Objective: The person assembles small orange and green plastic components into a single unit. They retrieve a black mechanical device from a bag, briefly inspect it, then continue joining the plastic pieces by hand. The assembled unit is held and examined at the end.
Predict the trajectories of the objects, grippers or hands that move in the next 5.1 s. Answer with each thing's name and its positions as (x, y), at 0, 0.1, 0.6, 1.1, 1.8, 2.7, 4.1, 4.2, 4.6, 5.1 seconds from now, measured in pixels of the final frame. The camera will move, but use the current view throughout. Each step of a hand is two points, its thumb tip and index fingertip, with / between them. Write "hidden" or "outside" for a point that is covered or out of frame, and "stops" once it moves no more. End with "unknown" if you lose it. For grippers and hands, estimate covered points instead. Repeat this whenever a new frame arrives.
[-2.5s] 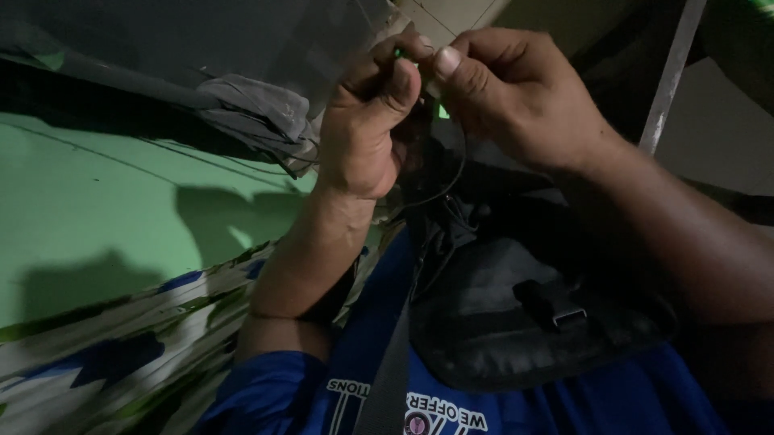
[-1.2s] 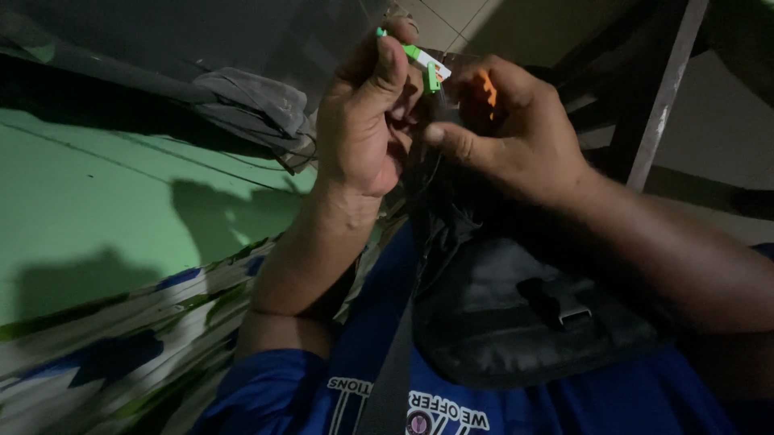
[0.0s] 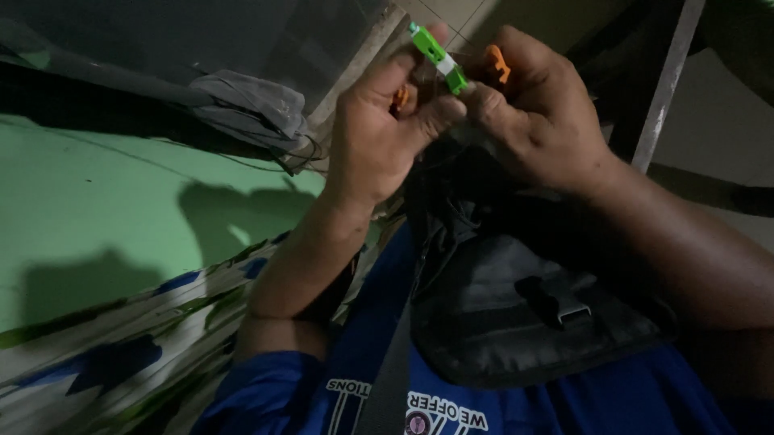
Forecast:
green and white fiber connector: (438, 58) (438, 59) (432, 58) (440, 65) (423, 89) (431, 81) (427, 102) (425, 107) (422, 132) (422, 134)
slotted orange plastic clip: (400, 98) (397, 102) (392, 101) hidden hidden hidden (400, 58) (404, 84) (408, 131) hidden
curved orange plastic cover: (498, 64) (499, 64) (503, 63) (510, 65) (491, 90) (496, 93) (490, 108) (485, 111) (472, 120) (469, 121)
small orange holder on black cable: hidden hidden (458, 82) (465, 88) (444, 111) (452, 107) (450, 122) (447, 125) (442, 133) (436, 142)
left hand: (453, 101)/(447, 50) (453, 100)/(449, 52) (432, 83)/(447, 69) (389, 75)/(403, 33) (414, 86)/(434, 85) (370, 85)/(405, 51) (378, 80)/(376, 66) (391, 92)/(391, 77) (408, 139)/(437, 112) (389, 145)/(398, 126)
right hand: (472, 104)/(483, 86) (472, 102)/(481, 89) (473, 94)/(469, 98) (483, 97)/(486, 116) (457, 121)/(452, 114) (470, 116)/(459, 119) (465, 128)/(441, 119) (460, 129)/(436, 115) (450, 140)/(438, 141) (451, 147)/(447, 158)

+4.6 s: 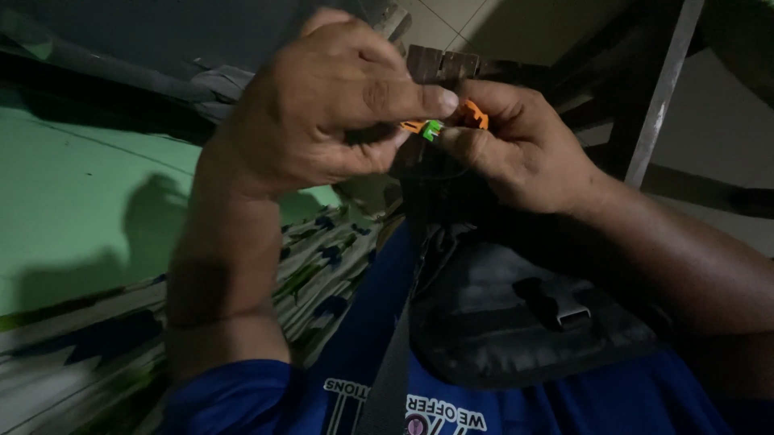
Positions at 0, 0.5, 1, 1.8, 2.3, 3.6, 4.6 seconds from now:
green and white fiber connector: (426, 127) (426, 129) (424, 139) (424, 138) (404, 127) (394, 81) (414, 91)
slotted orange plastic clip: (412, 126) hidden hidden hidden (400, 125) (394, 80) (414, 89)
curved orange plastic cover: (476, 115) (473, 116) (466, 122) (465, 121) (448, 141) (475, 122) (494, 134)
small orange holder on black cable: (446, 128) (440, 138) (435, 144) (433, 143) (427, 134) hidden hidden
left hand: (412, 134)/(442, 107) (392, 140)/(402, 121) (398, 168)/(404, 148) (402, 166)/(408, 145) (406, 135)/(423, 81) (382, 86)/(405, 76) (405, 125)/(409, 82)
right hand: (454, 135)/(442, 136) (455, 142)/(450, 154) (453, 149)/(447, 158) (449, 149)/(450, 160) (437, 159)/(440, 130) (439, 138)/(441, 112) (479, 166)/(469, 163)

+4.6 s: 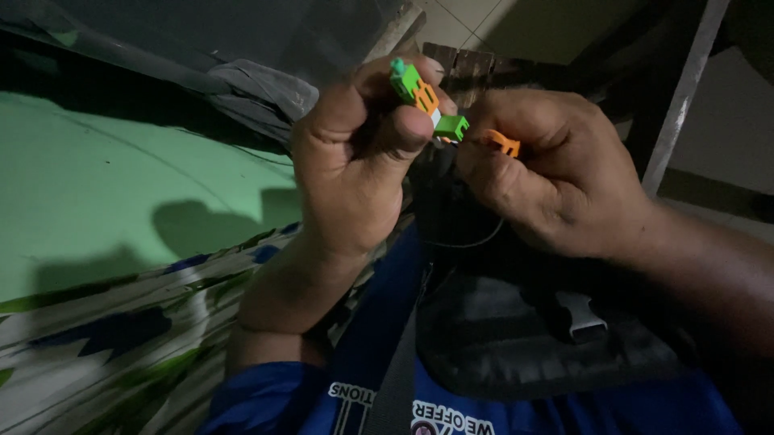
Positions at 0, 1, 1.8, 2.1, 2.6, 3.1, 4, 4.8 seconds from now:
green and white fiber connector: (424, 100) (403, 82) (380, 62) (392, 67) (407, 75) (422, 87) (422, 101) (404, 110)
slotted orange plastic clip: (424, 98) (397, 74) (371, 54) (385, 59) (403, 69) (417, 81) (418, 97) (397, 104)
curved orange plastic cover: (503, 144) (512, 152) (528, 163) (521, 157) (519, 150) stops
small orange holder on black cable: hidden (453, 136) (471, 139) (464, 134) (462, 128) (462, 129) (456, 136) (446, 143)
left hand: (415, 133)/(420, 91) (373, 99)/(405, 70) (341, 87)/(379, 55) (354, 90)/(391, 67) (372, 97)/(402, 63) (395, 107)/(418, 68) (400, 123)/(427, 95) (384, 137)/(412, 96)
right hand: (487, 175)/(478, 172) (492, 185)/(487, 171) (496, 177)/(500, 171) (488, 176)/(494, 173) (486, 177)/(494, 168) (488, 176)/(485, 161) (492, 179)/(483, 166) (473, 173)/(474, 182)

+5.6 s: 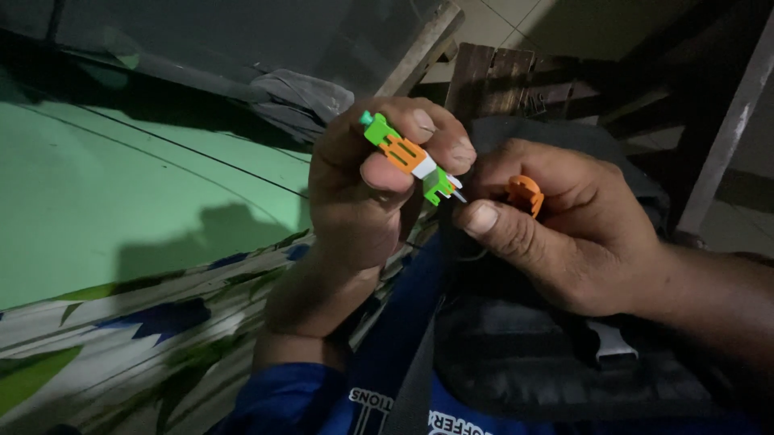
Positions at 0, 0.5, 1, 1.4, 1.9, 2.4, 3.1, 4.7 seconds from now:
green and white fiber connector: (409, 156) (422, 131) (427, 137) (431, 126) (397, 91) (330, 68) (334, 73) (297, 118)
slotted orange plastic clip: (403, 151) (421, 126) (429, 133) (434, 121) (395, 85) (318, 50) (332, 74) (282, 116)
curved orange plastic cover: (525, 195) (511, 176) (504, 176) (512, 163) (532, 158) (608, 139) (500, 139) (620, 162)
small orange holder on black cable: (451, 190) (452, 161) (456, 159) (461, 152) (474, 147) (546, 117) (412, 105) (478, 107)
left hand: (390, 185)/(425, 143) (404, 133)/(427, 115) (413, 140)/(431, 122) (418, 132)/(430, 107) (388, 112)/(392, 77) (293, 111)/(320, 60) (330, 124)/(317, 77) (291, 158)/(277, 91)
right hand: (478, 225)/(477, 225) (469, 195)/(477, 181) (478, 196)/(474, 192) (489, 192)/(480, 191) (504, 181)/(494, 193) (555, 171)/(542, 120) (433, 140)/(416, 111) (546, 160)/(541, 98)

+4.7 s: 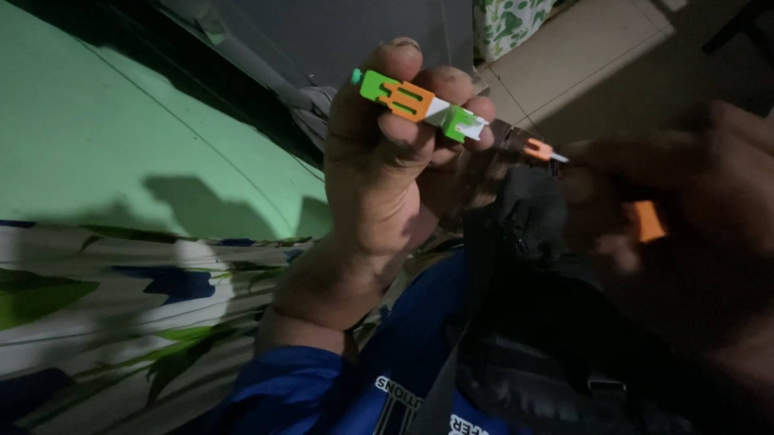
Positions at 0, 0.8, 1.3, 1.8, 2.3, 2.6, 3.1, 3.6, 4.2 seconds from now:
green and white fiber connector: (420, 105) (436, 90) (433, 78) (440, 77) (441, 86) (443, 88) (452, 97) (451, 114) (446, 133)
slotted orange plastic clip: (409, 100) (426, 84) (421, 70) (429, 70) (431, 79) (435, 82) (443, 92) (443, 109) (437, 127)
curved orange plastic cover: (647, 221) (656, 225) (583, 191) (578, 178) (567, 180) (565, 178) (554, 177) (542, 195) (530, 218)
small orange holder on black cable: (539, 150) (565, 149) (519, 133) (516, 122) (507, 128) (502, 125) (496, 128) (491, 140) (484, 156)
left hand: (401, 135)/(413, 80) (413, 124)/(425, 70) (415, 105)/(427, 59) (425, 105)/(431, 63) (426, 114)/(429, 76) (425, 112)/(431, 68) (433, 118)/(443, 85) (436, 136)/(441, 99) (434, 154)/(441, 125)
right hand: (584, 207)/(594, 156) (664, 222)/(711, 164) (532, 180)/(579, 164) (519, 171)/(578, 158) (515, 170)/(565, 159) (521, 164)/(562, 157) (515, 161)/(557, 156) (500, 178)/(548, 161) (499, 178)/(531, 166)

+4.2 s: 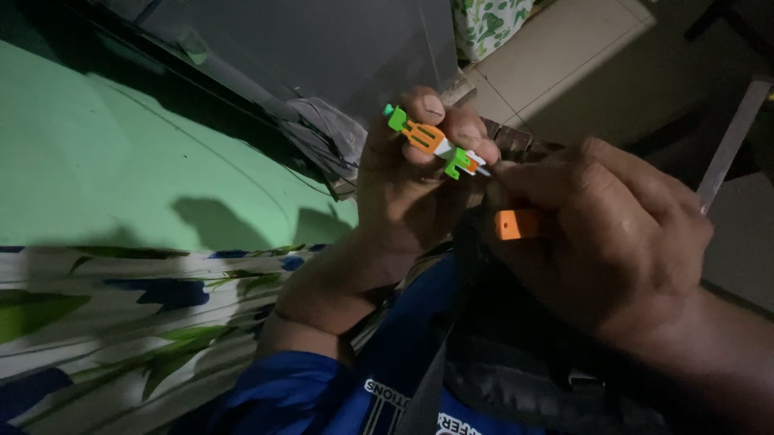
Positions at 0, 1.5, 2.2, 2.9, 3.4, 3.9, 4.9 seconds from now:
green and white fiber connector: (433, 141) (465, 116) (458, 112) (599, 164) (531, 207) (526, 226) hidden
slotted orange plastic clip: (423, 137) (462, 108) hidden hidden hidden hidden hidden
curved orange plastic cover: (519, 225) (540, 167) (620, 134) (614, 230) (609, 302) (586, 286) hidden
small orange holder on black cable: (470, 164) (497, 135) hidden hidden hidden hidden hidden
left hand: (422, 163)/(427, 134) (451, 127)/(470, 110) (457, 135)/(483, 117) (604, 173)/(577, 157) (544, 211)/(520, 208) (548, 237)/(531, 221) (564, 250)/(624, 171)
right hand: (487, 185)/(517, 173) (486, 178)/(519, 128) (589, 146)/(587, 139) (572, 386)/(535, 367) (591, 315)/(571, 288) (570, 306)/(563, 290) (587, 270)/(587, 240)

